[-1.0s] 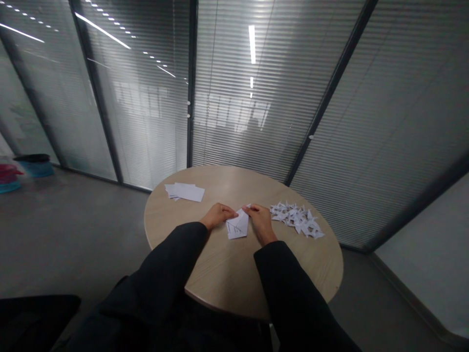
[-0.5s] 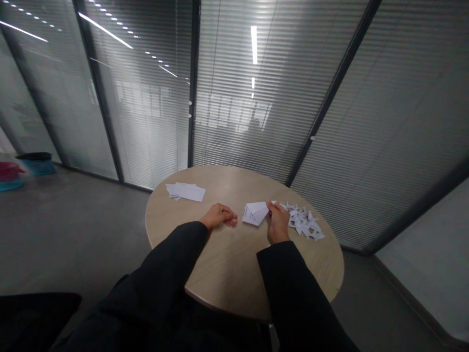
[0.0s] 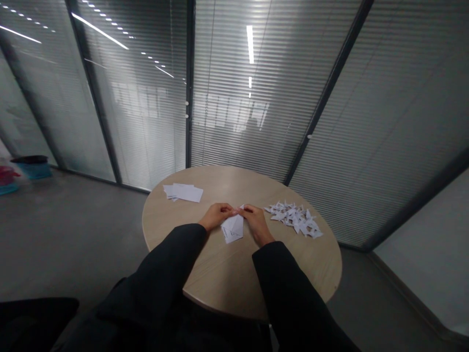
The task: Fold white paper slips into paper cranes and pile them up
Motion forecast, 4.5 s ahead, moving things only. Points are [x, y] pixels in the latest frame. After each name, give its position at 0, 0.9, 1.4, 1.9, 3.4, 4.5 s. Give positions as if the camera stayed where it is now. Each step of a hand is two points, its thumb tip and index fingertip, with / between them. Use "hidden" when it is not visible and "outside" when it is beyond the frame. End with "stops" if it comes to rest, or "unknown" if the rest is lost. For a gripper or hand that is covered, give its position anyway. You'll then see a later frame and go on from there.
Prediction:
partly folded white paper slip with printed text: [233, 227] [236, 223] [241, 219] hidden [230, 224] [239, 218]
left hand: [239, 213]/[236, 214] [236, 212]/[234, 215] [235, 212]/[233, 214] [233, 210]/[231, 212] [237, 216]/[229, 222] [235, 227]/[240, 205]
right hand: [236, 209]/[239, 213] [245, 204]/[246, 208] [252, 202]/[251, 205] unknown

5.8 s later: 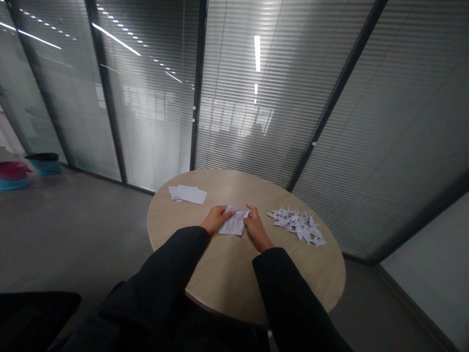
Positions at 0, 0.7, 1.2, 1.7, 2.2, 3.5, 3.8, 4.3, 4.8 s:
left hand: [237, 213]/[233, 218] [230, 205]/[230, 210] [226, 201]/[226, 209] [224, 199]/[224, 208] [230, 204]/[223, 207] [235, 209]/[231, 208] stops
right hand: [243, 220]/[245, 205] [241, 213]/[241, 202] [241, 215]/[235, 209] [240, 217]/[230, 213] [237, 217]/[230, 211] [233, 220]/[231, 224] [233, 220]/[233, 224] [232, 221]/[233, 225] [231, 224]/[233, 227]

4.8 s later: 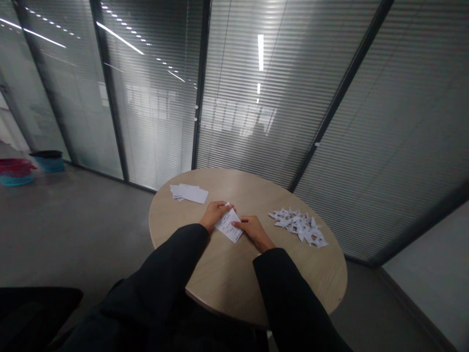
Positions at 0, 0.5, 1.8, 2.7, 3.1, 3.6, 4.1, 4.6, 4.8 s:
partly folded white paper slip with printed text: [229, 224] [228, 225] [230, 227] [231, 231] [232, 231] [228, 225] [224, 218] [226, 215] [229, 217]
left hand: [236, 206]/[234, 211] [232, 203]/[232, 209] [237, 214]/[232, 214] [238, 213]/[234, 212] [234, 210]/[233, 213] [230, 202]/[226, 198] [221, 197]/[217, 194] [221, 196]/[219, 197] [225, 200]/[223, 200]
right hand: [232, 224]/[234, 226] [231, 225]/[233, 226] [232, 222]/[232, 225] [234, 218]/[234, 221] [234, 219]/[234, 222] [235, 219]/[234, 222] [237, 218]/[236, 221] [239, 214]/[238, 212] [236, 219]/[237, 216]

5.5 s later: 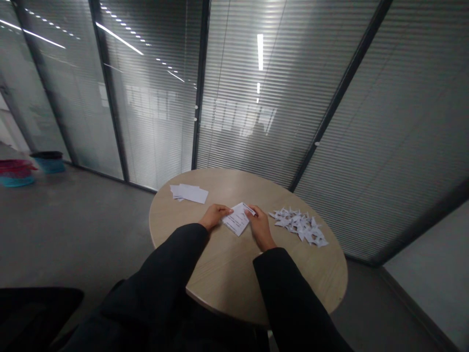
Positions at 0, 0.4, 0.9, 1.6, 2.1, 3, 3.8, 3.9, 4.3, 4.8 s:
partly folded white paper slip with printed text: [238, 219] [236, 221] [234, 227] [234, 222] [236, 224] [245, 218] [237, 229] [237, 229] [237, 229] [234, 213]
left hand: [234, 212]/[232, 216] [234, 213]/[233, 217] [235, 216]/[234, 219] [230, 211]/[230, 215] [235, 214]/[234, 218] [231, 210]/[230, 212] [239, 218]/[238, 224] [239, 223]/[238, 227] [239, 226]/[238, 228] [235, 212]/[234, 215]
right hand: [245, 210]/[244, 207] [242, 211]/[241, 202] [237, 215]/[233, 215] [255, 212]/[251, 214] [241, 213]/[242, 218] [252, 207]/[252, 213] [240, 215]/[240, 220] [239, 216]/[240, 220] [241, 214]/[241, 218] [250, 212]/[248, 201]

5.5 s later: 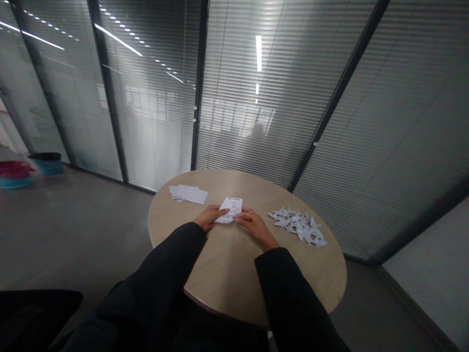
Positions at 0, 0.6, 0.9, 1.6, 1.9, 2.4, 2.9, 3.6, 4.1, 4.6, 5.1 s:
partly folded white paper slip with printed text: [229, 210] [233, 215] [234, 215] [234, 215] [234, 216] [235, 217] [239, 212] stops
left hand: [232, 211]/[232, 212] [236, 222]/[238, 221] [239, 221]/[240, 221] [238, 226]/[239, 221] [238, 226]/[239, 221] [239, 229]/[239, 225] [235, 216]/[230, 211] [228, 202]/[226, 202] [225, 200]/[227, 201] stops
right hand: [236, 220]/[234, 218] [237, 216]/[241, 217] [238, 216]/[243, 216] [238, 215]/[244, 205] [238, 215]/[244, 208] [236, 217]/[239, 214] stops

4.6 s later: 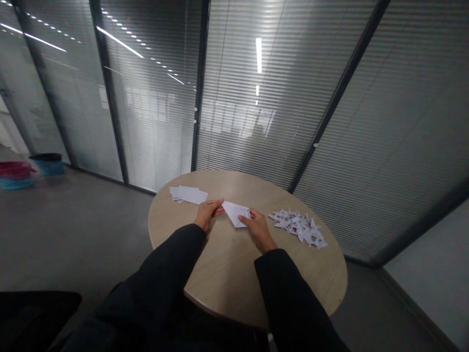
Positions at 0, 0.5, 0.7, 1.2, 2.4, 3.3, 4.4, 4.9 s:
partly folded white paper slip with printed text: [236, 214] [237, 214] [237, 214] [234, 214] [236, 215] [235, 216] [236, 215] [237, 228]
left hand: [225, 200]/[224, 203] [223, 198]/[226, 202] [223, 198]/[225, 201] [221, 197]/[221, 203] [231, 203]/[230, 208] [231, 203]/[229, 209] [233, 208]/[233, 212] [238, 217]/[235, 222]

